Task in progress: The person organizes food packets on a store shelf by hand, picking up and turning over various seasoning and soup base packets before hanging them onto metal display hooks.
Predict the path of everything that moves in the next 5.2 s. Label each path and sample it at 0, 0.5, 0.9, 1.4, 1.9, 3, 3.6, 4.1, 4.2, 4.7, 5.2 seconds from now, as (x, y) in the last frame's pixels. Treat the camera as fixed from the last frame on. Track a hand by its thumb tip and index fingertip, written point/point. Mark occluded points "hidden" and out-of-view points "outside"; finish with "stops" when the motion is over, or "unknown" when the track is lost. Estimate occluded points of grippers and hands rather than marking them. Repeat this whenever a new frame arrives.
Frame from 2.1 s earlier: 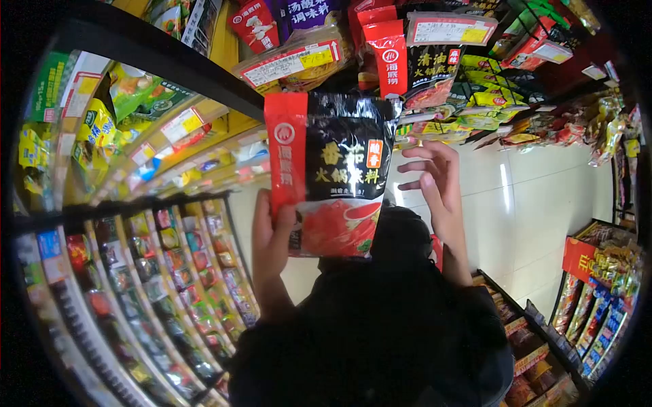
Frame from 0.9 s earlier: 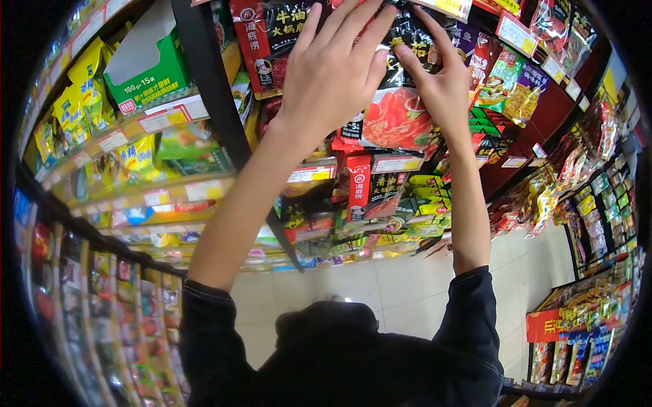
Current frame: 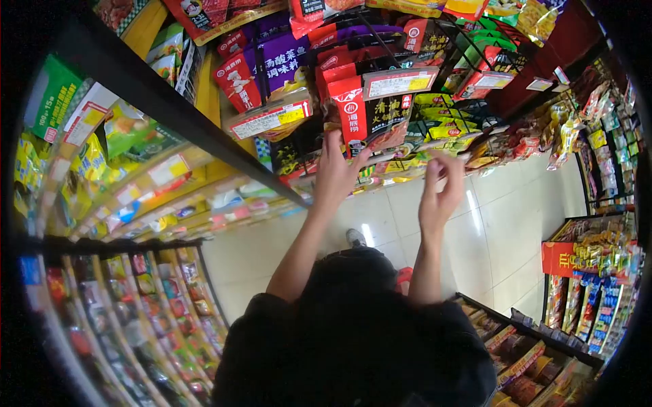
red and black clear-oil hot pot base packet: (372, 115) (393, 173) (438, 197) (394, 203) (393, 133) (377, 116) (371, 113) stops
red and black beef tallow hot pot base packet: (428, 41) (428, 41) (428, 41) (428, 41) (428, 41) (434, 49) (471, 102) (452, 214) (437, 214) (246, 8) (197, 1)
left hand: (364, 149)/(345, 132) (355, 195)/(346, 177) (374, 243)/(375, 231) (368, 217)/(354, 186) (388, 93)/(371, 74) (367, 86)/(364, 74) (373, 185)/(373, 166) (428, 201)/(424, 182) (414, 195)/(407, 187) unknown
right hand: (434, 161)/(432, 154) (435, 202)/(456, 163) (451, 204)/(480, 165) (410, 210)/(416, 171) (399, 136)/(410, 104) (441, 68)/(458, 53) (491, 102)/(495, 96) (469, 204)/(468, 204) (459, 203)/(461, 187) outside unknown

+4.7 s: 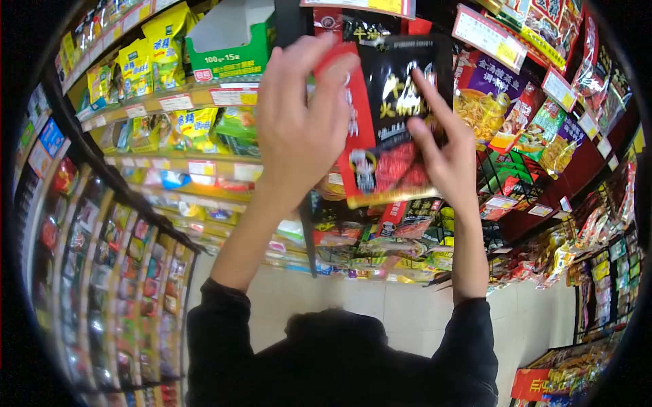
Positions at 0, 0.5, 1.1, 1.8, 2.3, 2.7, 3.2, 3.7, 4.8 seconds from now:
red and black beef tallow hot pot base packet: (392, 120) (363, 91) (360, 78) (357, 62) stops
red spicy pickled fish seasoning packet: (517, 117) (517, 117) (517, 117) (517, 117) (518, 124) (533, 139) (563, 180) (553, 193) (475, 218)
left hand: (342, 90)/(349, 65) (363, 73)/(379, 32) (362, 75)/(371, 35) (340, 319)/(350, 315) (365, 304)/(366, 303) (416, 298)/(414, 296) (437, 285)/(436, 285) (452, 270)/(453, 271) (482, 195)/(488, 182)
right hand: (413, 125)/(418, 78) (380, 82)/(391, 39) (372, 76)/(381, 32) (534, 168)/(535, 161) (522, 124)/(524, 118) (554, 132)/(546, 137) (585, 165)/(575, 162) (582, 180)/(578, 182) (487, 220)/(477, 223)

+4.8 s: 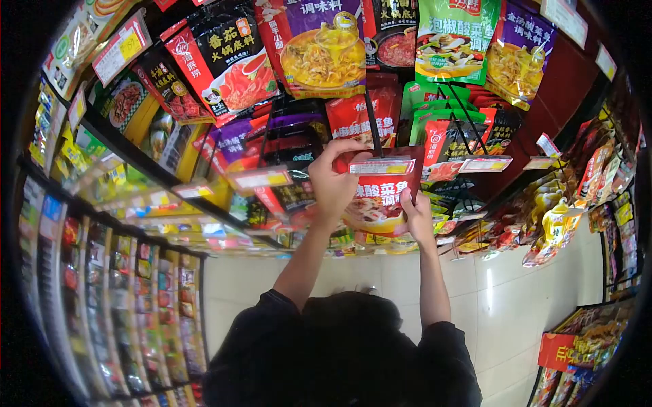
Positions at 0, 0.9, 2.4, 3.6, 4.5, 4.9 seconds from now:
red spicy pickled fish seasoning packet: (382, 190) (383, 190) (367, 137) stops
red and black tomato hot pot base packet: (451, 148) (451, 148) (446, 150) (300, 178) (225, 80) (236, 77)
left hand: (361, 162)/(360, 143) (366, 152)/(369, 146) (337, 287)/(344, 284) (183, 237)/(179, 213) (207, 77)/(196, 43) (165, 160)/(170, 140)
right hand: (403, 190)/(395, 194) (408, 187)/(401, 188) (447, 170)/(458, 165) (345, 205)/(339, 142) (240, 101)/(227, 63) (331, 208)/(323, 200)

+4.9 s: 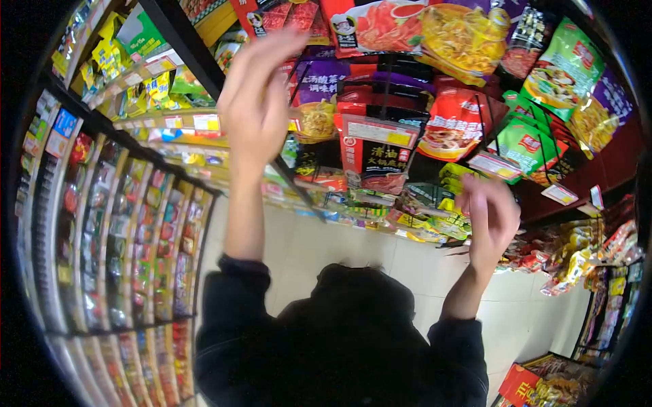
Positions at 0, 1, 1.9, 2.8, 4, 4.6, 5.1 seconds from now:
purple golden soup fish seasoning packet: (464, 36) (471, 24) (553, 107) (375, 245) (302, 144) (308, 107) (314, 109)
left hand: (278, 65)/(300, 41) (373, 245)/(375, 219) (365, 227)/(372, 222) (333, 230)/(337, 219) (265, 114)/(258, 100) (293, 83)/(287, 73) (312, 163)/(296, 140)
right hand: (471, 193)/(463, 181) (496, 22)/(489, 25) (584, 93)/(573, 84) (409, 239)/(410, 244) (329, 164)/(330, 164) (423, 244)/(419, 234) (608, 125)/(616, 114)

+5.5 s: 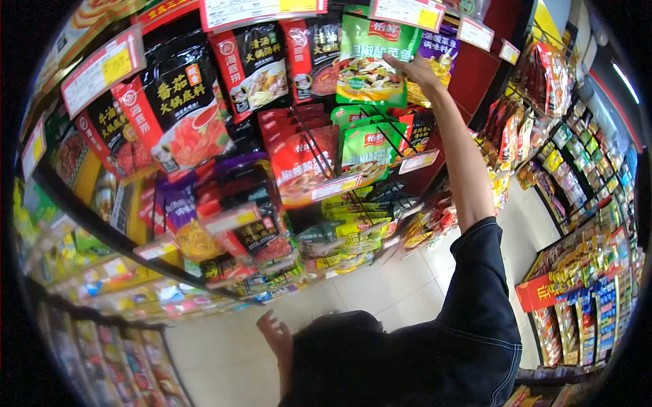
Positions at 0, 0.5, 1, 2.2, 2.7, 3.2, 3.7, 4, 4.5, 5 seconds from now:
green pickled pepper fish seasoning packet: (375, 61) (480, 105) (403, 257) (403, 182) (406, 186) (397, 181) (380, 147) (376, 157) stops
purple golden soup fish seasoning packet: (436, 63) (436, 63) (436, 63) (436, 63) (436, 63) (436, 63) (436, 63) (436, 63) (426, 69) (495, 102)
left hand: (283, 325)/(271, 311) (299, 306)/(301, 301) (365, 240)/(374, 236) (412, 166)/(401, 151) (405, 169)/(406, 154) (395, 157)/(395, 149) (375, 141)/(378, 131) (387, 229)/(389, 208) (383, 283)/(385, 265) (383, 282)/(390, 268)
right hand: (383, 58)/(402, 57) (484, 69)/(462, 72) (422, 252)/(419, 252) (415, 178)/(409, 179) (416, 183)/(412, 184) (407, 178)/(402, 178) (413, 202)/(409, 194) (472, 85)/(471, 76) (440, 66)/(440, 73) (514, 103)/(498, 98)

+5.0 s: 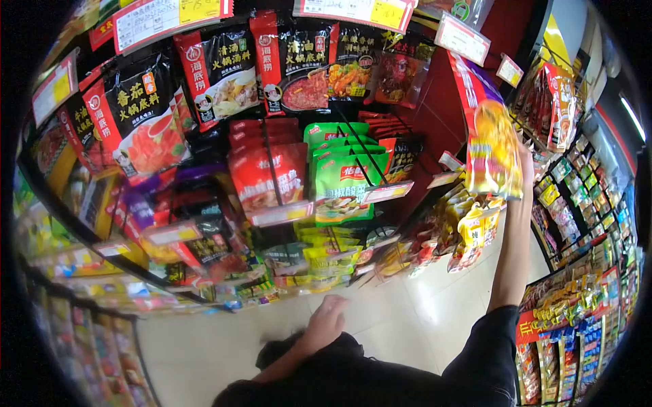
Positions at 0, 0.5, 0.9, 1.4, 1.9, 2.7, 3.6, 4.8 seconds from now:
purple golden soup fish seasoning packet: (489, 130) (413, 274) (292, 325) (183, 311) (186, 270) (178, 269) (163, 227) (158, 243)
orange-red and black seasoning packet: (401, 158) (401, 158) (401, 158) (401, 158) (401, 158) (401, 158) (401, 158) (401, 176)
left hand: (340, 316)/(348, 302) (322, 304)/(327, 297) (255, 327)/(249, 319) (136, 292)/(133, 289) (128, 247)/(123, 242) (126, 245)/(124, 237) (130, 219)/(120, 207) (236, 362)/(235, 361)
right hand: (511, 133)/(494, 127) (455, 272)/(462, 271) (313, 322)/(310, 320) (195, 326)/(196, 322) (172, 273)/(175, 271) (173, 275)/(178, 274) (267, 279)/(264, 273) (416, 203)/(406, 195)

